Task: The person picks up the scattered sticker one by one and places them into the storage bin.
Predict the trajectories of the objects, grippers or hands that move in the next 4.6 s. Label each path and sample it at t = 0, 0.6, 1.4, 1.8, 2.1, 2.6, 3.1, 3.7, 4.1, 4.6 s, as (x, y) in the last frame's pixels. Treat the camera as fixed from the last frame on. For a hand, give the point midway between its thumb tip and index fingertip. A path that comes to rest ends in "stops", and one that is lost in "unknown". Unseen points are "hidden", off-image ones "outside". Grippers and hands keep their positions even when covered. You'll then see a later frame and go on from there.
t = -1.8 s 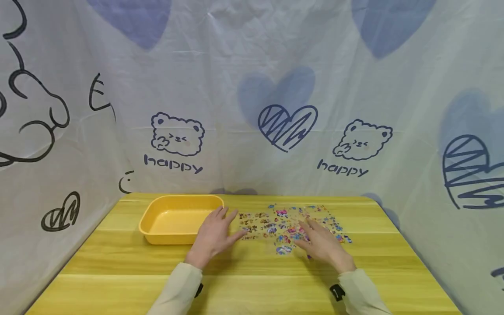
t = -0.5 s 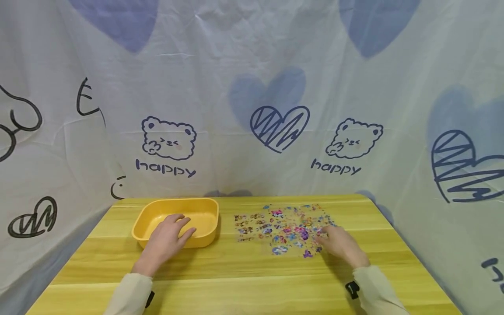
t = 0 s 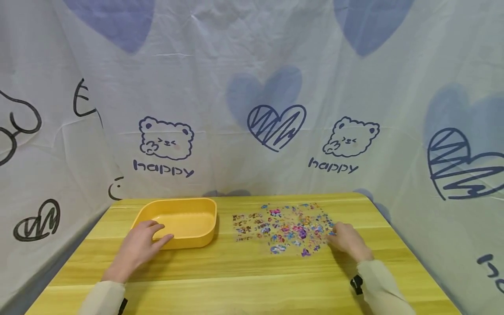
clear sticker sheet with small blue figures: (317, 229) (317, 229) (319, 227) (320, 226) (326, 223) (339, 208) (337, 199) (314, 203) (293, 199) (270, 200)
left hand: (171, 228) (159, 234) stops
right hand: (324, 235) (330, 234) (332, 234) (333, 233) (343, 229) (351, 207) (351, 200) (332, 198) (312, 197) (289, 196)

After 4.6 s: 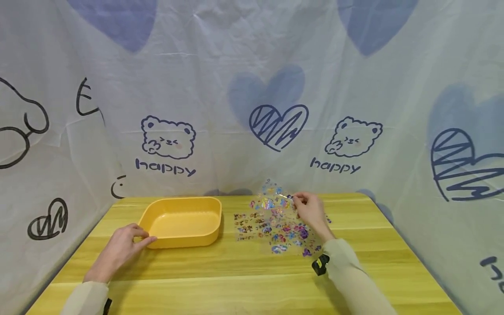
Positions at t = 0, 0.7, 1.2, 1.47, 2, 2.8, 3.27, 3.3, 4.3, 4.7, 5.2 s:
clear sticker sheet with small blue figures: (271, 202) (241, 204) (218, 200) (209, 199) (182, 210) (176, 223) (172, 222) (173, 223) (178, 226) stops
right hand: (290, 196) (258, 194) (238, 188) (228, 184) (200, 192) (195, 207) (195, 207) (195, 207) (206, 211) (216, 212) (232, 214)

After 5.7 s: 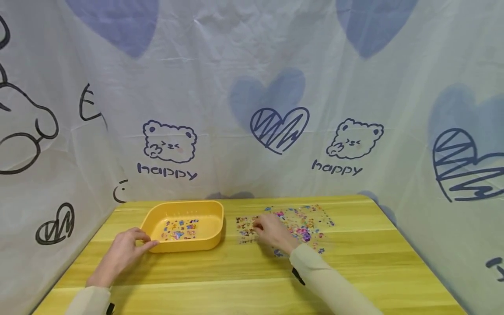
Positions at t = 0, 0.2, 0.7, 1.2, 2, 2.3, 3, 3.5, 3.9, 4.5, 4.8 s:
clear sticker sheet with pink and purple ponies: (307, 240) (307, 240) (307, 240) (307, 240) (305, 241) (305, 241) (315, 235) (318, 223) (314, 215) (293, 214) (283, 214)
right hand: (252, 225) (264, 226) (305, 224) (322, 241) (323, 241) (323, 240) (332, 219) (334, 205) (330, 197) (311, 196) (299, 196)

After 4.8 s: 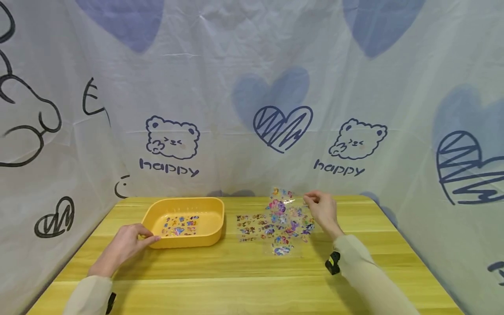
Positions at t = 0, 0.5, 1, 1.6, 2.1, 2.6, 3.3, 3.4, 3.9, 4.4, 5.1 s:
clear sticker sheet with pink and purple ponies: (284, 213) (274, 211) (266, 214) (260, 216) (259, 216) (258, 216) (248, 211) (245, 209) (227, 208) (212, 208) (194, 220)
right hand: (301, 195) (289, 196) (282, 198) (276, 199) (275, 200) (274, 200) (266, 195) (263, 196) (246, 197) (235, 200) (215, 205)

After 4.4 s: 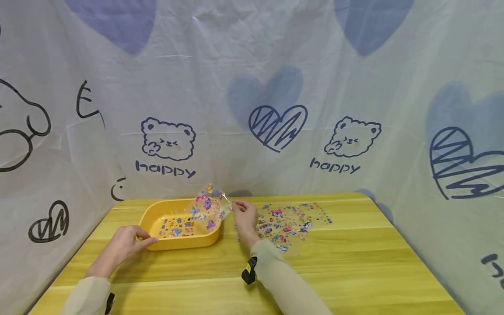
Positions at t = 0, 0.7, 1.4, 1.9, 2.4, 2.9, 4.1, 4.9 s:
clear sticker sheet with pink and purple ponies: (209, 208) (191, 221) (183, 228) stops
right hand: (232, 200) (212, 205) (214, 201) (224, 210) (242, 215) (265, 215) (321, 216) (321, 219)

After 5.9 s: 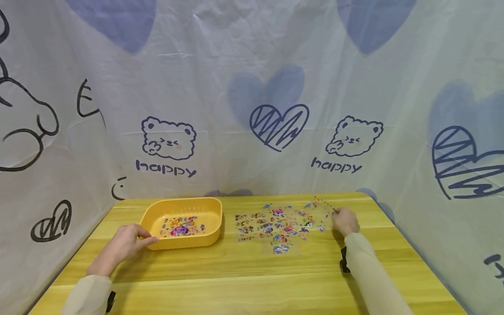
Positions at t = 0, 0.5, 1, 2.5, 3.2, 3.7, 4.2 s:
clear sticker sheet with sparse colorful figures: (317, 214) (325, 211) (326, 202) (289, 198) (266, 200) (245, 197) (228, 199)
right hand: (328, 213) (333, 197) (336, 189) (303, 187) (280, 187) (261, 184) (243, 184)

